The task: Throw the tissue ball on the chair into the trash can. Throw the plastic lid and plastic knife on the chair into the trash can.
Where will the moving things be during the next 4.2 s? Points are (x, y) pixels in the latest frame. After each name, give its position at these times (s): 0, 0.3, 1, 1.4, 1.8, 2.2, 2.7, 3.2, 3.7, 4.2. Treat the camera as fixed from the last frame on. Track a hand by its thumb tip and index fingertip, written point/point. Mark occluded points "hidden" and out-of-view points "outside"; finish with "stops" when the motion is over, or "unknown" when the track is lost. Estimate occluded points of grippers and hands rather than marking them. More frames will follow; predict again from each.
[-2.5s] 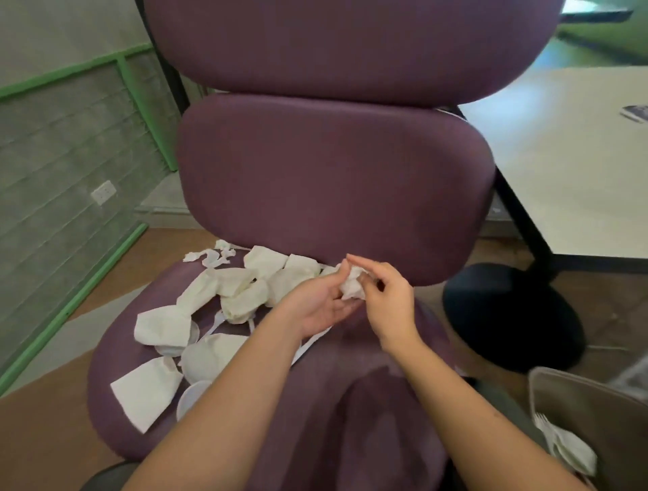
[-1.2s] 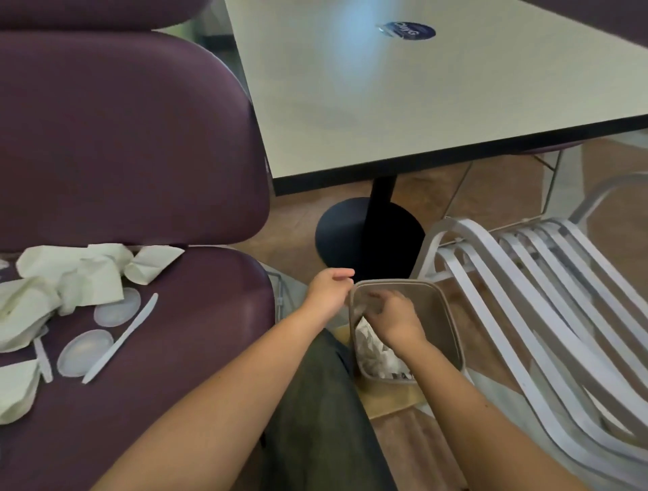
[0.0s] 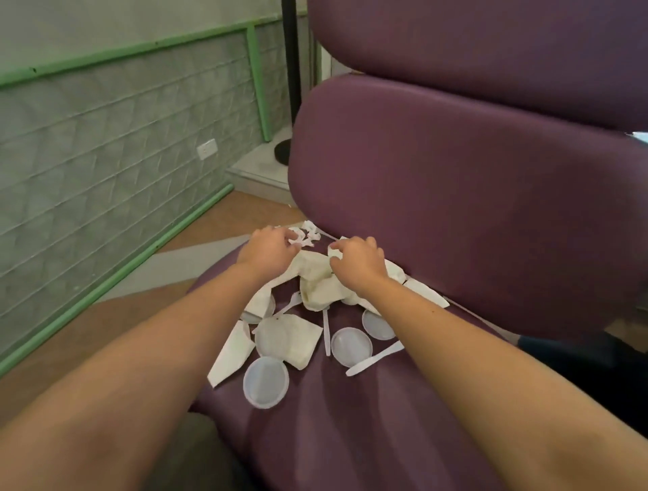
small wad of white tissue scraps: (306, 234) (299, 232) (293, 235) (292, 221) (314, 238) (366, 296) (521, 382) outside hidden hidden
left hand: (299, 243)/(297, 238) (288, 231)/(283, 228) (287, 235)/(287, 230) (273, 221)/(285, 216) (320, 236)/(325, 240) (361, 291)/(361, 287) (508, 375)/(517, 370) outside outside (491, 378)/(504, 378)
right hand: (337, 256)/(329, 244) (328, 235)/(321, 232) (315, 237)/(314, 230) (305, 225)/(305, 225) (316, 242)/(323, 232) (368, 297)/(366, 297) (515, 383)/(518, 376) outside outside (530, 407)/(520, 391)

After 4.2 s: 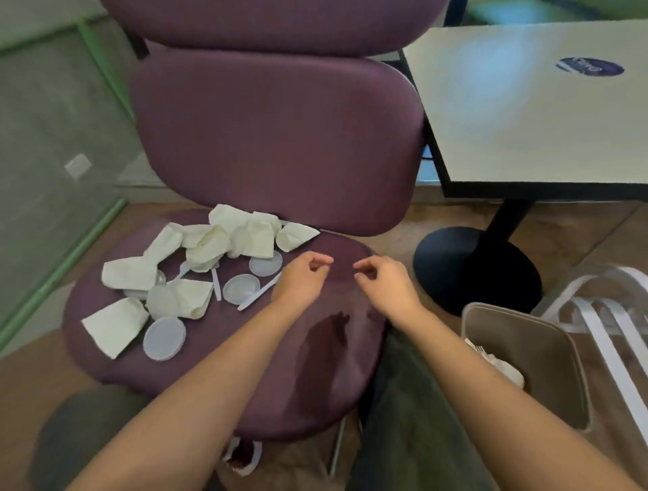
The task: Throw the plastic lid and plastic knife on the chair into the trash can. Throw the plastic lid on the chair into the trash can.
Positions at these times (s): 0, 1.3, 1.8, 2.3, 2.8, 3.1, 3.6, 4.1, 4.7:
white plastic knife: (260, 292) (290, 293) (388, 286) (502, 358) hidden hidden hidden hidden hidden
round translucent plastic lid: (241, 290) (246, 288) (361, 267) (483, 313) (486, 380) (486, 380) hidden hidden hidden
round white-rimmed plastic lid: (164, 338) (164, 338) (164, 338) (164, 338) (164, 338) (164, 338) (164, 338) (164, 338) (139, 331)
left hand: (328, 265)/(334, 261) (249, 294)/(233, 272) (358, 263)/(351, 245) (482, 302)/(483, 287) (490, 313)/(490, 301) (447, 282)/(456, 278) (277, 288)/(284, 279) (194, 342)/(171, 321) (131, 336)/(126, 314)
right hand: (357, 275)/(353, 268) (290, 292)/(298, 280) (383, 283)/(385, 279) (515, 342)/(511, 339) (511, 358)/(511, 353) (483, 312)/(479, 304) (317, 283)/(312, 278) (244, 313)/(236, 311) (158, 300)/(179, 297)

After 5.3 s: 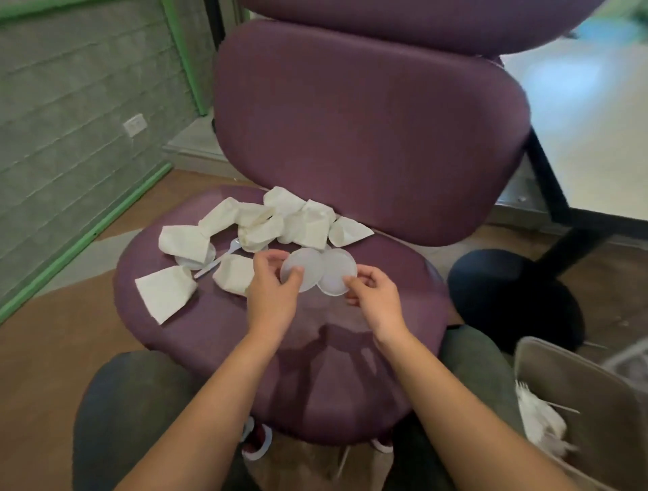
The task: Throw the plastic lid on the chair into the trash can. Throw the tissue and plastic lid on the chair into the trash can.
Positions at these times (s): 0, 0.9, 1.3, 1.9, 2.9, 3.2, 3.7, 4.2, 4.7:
round white-rimmed plastic lid: (303, 269) (571, 362) (583, 390) hidden hidden hidden hidden hidden hidden
round translucent plastic lid: (336, 271) outside outside hidden hidden hidden hidden hidden hidden
round translucent plastic lid: (319, 254) (319, 254) (319, 254) (319, 254) (319, 254) (314, 253) (333, 272) (454, 287) (570, 382)
folded white tissue: (234, 274) (234, 274) (234, 274) (234, 274) (254, 271) (251, 275) (262, 298) (400, 280) (541, 324)
left hand: (297, 267)/(285, 256) (562, 357)/(566, 329) (573, 365)/(570, 337) (441, 278)/(448, 268) (256, 275)/(241, 246) (257, 278)/(231, 246) (251, 275)/(246, 262) (386, 267)/(385, 260) (552, 317)/(527, 297)
right hand: (346, 278)/(347, 272) (623, 409)/(624, 406) (597, 405)/(605, 400) (479, 285)/(474, 278) (316, 257)/(332, 244) (304, 260)/(333, 248) (345, 280)/(352, 267) (467, 294)/(476, 285) (605, 384)/(611, 379)

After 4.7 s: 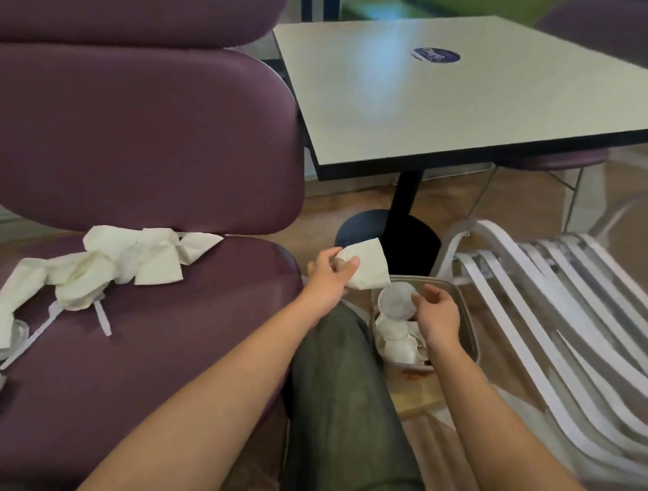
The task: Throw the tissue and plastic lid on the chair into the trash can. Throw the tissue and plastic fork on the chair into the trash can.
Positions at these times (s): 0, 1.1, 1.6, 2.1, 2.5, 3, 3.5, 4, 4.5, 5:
folded white tissue: outside outside outside outside outside outside (160, 313) (317, 270) (385, 278) (406, 322)
white plastic fork: (101, 316) (101, 316) (101, 316) (101, 316) (98, 313) (126, 322) (210, 293) (369, 269) hidden hidden
left hand: (357, 257)/(343, 248) (315, 263)/(319, 255) (140, 289)/(144, 278) (9, 384)/outside outside (13, 335)/outside (165, 271)/(165, 289) (318, 244)/(319, 267) (379, 259)/(365, 255) (386, 276)/(385, 265)
right hand: (416, 291)/(421, 285) (347, 275)/(348, 265) (188, 294)/(189, 283) (123, 322)/(123, 316) (92, 322)/(110, 328) (137, 335)/(140, 336) (218, 311)/(216, 304) (371, 294)/(368, 290) (420, 278)/(407, 283) (426, 306)/(431, 302)

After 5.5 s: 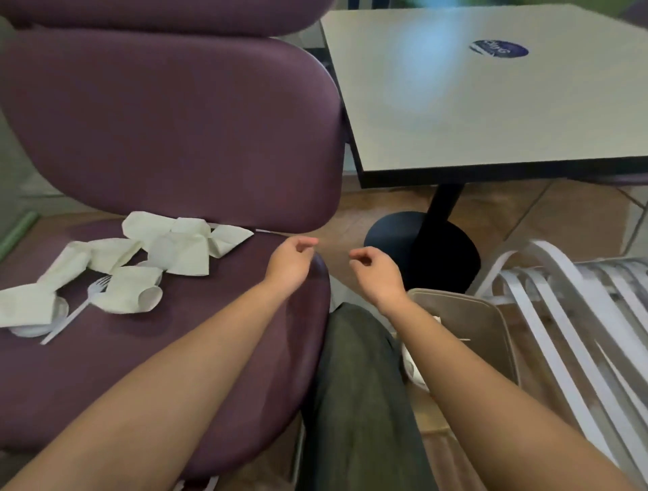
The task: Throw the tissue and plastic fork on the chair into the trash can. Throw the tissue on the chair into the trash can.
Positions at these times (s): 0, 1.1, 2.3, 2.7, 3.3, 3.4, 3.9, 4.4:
folded triangular white tissue: (229, 239) (221, 238) (236, 265) (286, 243) (455, 308) (463, 316) (474, 368) hidden
folded white tissue: (189, 256) (198, 247) (189, 262) (241, 264) (395, 293) (412, 298) (458, 329) (427, 354)
left hand: (311, 249)/(318, 242) (208, 258)/(191, 231) (170, 254)/(171, 236) (234, 247)/(218, 243) (393, 265)/(378, 255) (408, 269)/(396, 258) (434, 297)/(427, 284) (373, 265)/(378, 257)
right hand: (355, 259)/(349, 252) (222, 249)/(227, 232) (231, 284)/(256, 262) (283, 252)/(293, 248) (445, 313)/(460, 313) (449, 317)/(467, 319) (472, 329)/(473, 320) (412, 294)/(411, 283)

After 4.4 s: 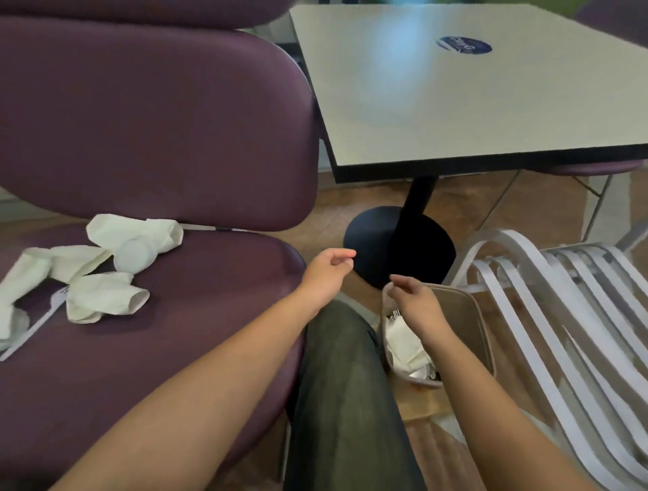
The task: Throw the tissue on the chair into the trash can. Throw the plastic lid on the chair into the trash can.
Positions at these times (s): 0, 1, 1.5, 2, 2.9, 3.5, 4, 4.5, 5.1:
folded white tissue: (84, 305) (89, 290) (94, 295) (151, 294) (405, 281) (424, 329) (405, 333) hidden hidden
curled white tissue: (117, 295) (117, 295) (128, 290) (193, 266) (448, 296) (448, 299) (447, 320) hidden hidden
left hand: (351, 260)/(356, 252) (83, 300)/(72, 288) (83, 292)/(63, 301) (133, 307)/(131, 300) (394, 286)/(384, 267) (416, 317)/(414, 304) (361, 264)/(362, 262) (216, 243)/(219, 238) (148, 272)/(124, 233)
right hand: (390, 286)/(390, 276) (132, 289)/(152, 279) (122, 304)/(138, 289) (194, 272)/(214, 265) (433, 297)/(450, 297) (441, 317)/(451, 299) (387, 275)/(388, 256) (241, 243)/(241, 232) (161, 259)/(165, 261)

